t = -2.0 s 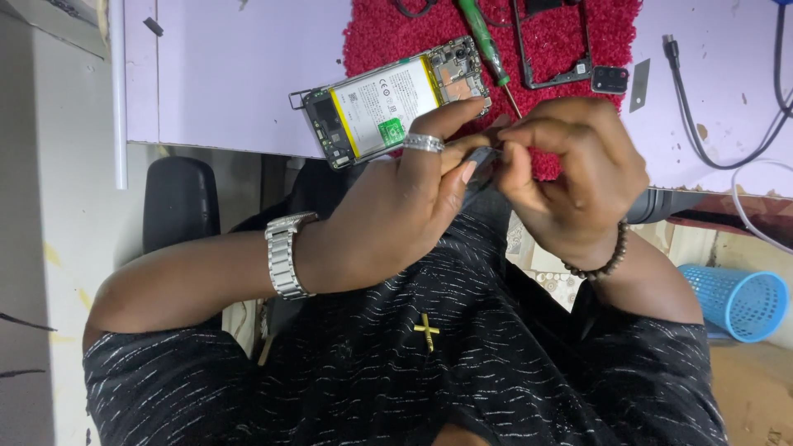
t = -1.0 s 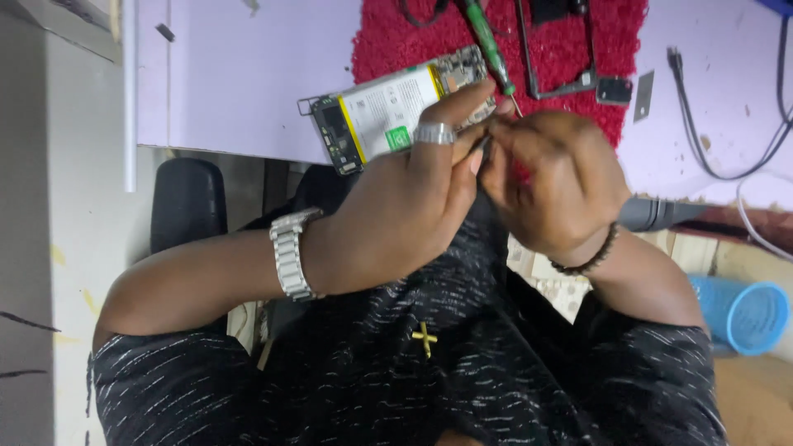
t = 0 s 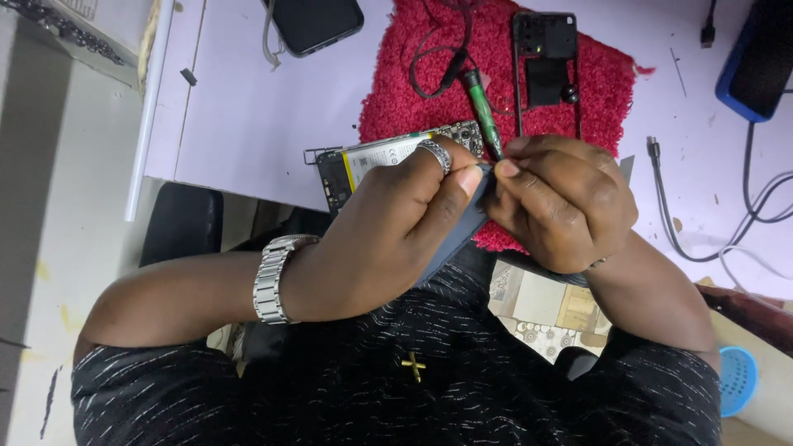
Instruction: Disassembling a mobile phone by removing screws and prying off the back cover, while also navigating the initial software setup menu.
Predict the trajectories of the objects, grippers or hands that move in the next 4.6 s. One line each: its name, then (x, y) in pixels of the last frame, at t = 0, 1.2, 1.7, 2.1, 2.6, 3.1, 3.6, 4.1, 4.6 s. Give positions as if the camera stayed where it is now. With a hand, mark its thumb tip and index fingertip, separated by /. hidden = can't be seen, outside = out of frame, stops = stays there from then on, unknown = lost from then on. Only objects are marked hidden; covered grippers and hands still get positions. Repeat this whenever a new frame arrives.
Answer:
dark blue phone back cover: (456, 229) (477, 179) (452, 247) (445, 255) (449, 263) (452, 199) (511, 205) (528, 210) (477, 212)
left hand: (471, 179)/(461, 196) (478, 190)/(482, 142) (468, 188)/(476, 170) (467, 190)/(470, 185) (474, 192)/(476, 193) (450, 162)/(477, 112) (497, 213)/(519, 146) (509, 223)/(532, 162) (473, 163)/(509, 113)
right hand: (496, 177)/(509, 165) (479, 173)/(499, 158) (493, 183)/(509, 180) (490, 194)/(507, 186) (492, 208)/(501, 192) (489, 199)/(479, 193) (524, 173)/(511, 172) (534, 191)/(525, 189) (607, 202)/(558, 196)

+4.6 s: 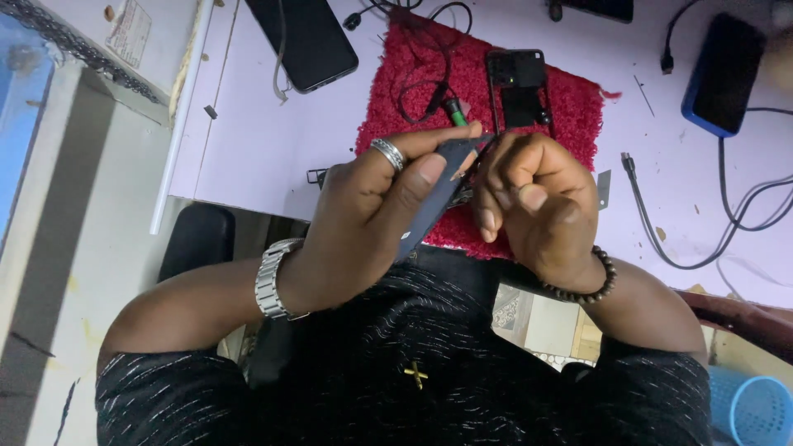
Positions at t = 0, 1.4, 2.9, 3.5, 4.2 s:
dark blue phone back cover: (434, 198) (454, 182) (236, 183) stops
opened phone with exposed battery: (325, 178) (325, 178) (430, 103) (359, 83) (385, 122)
left hand: (436, 166)/(470, 129) (454, 195)/(461, 179) (389, 172)/(413, 143) (279, 94)/(425, 141) (305, 130)/(438, 144)
right hand: (547, 192)/(520, 198) (507, 102)/(517, 115) (632, 41)/(555, 62) (561, 77)/(497, 85) (493, 156)/(465, 127)

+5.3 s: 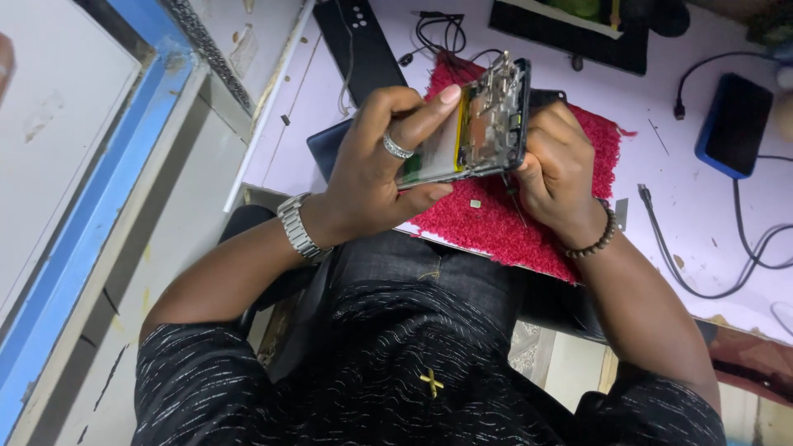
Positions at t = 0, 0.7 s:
left hand: (449, 194)/(446, 97) (476, 186)/(448, 120)
right hand: (525, 160)/(523, 163) (576, 155)/(538, 153)

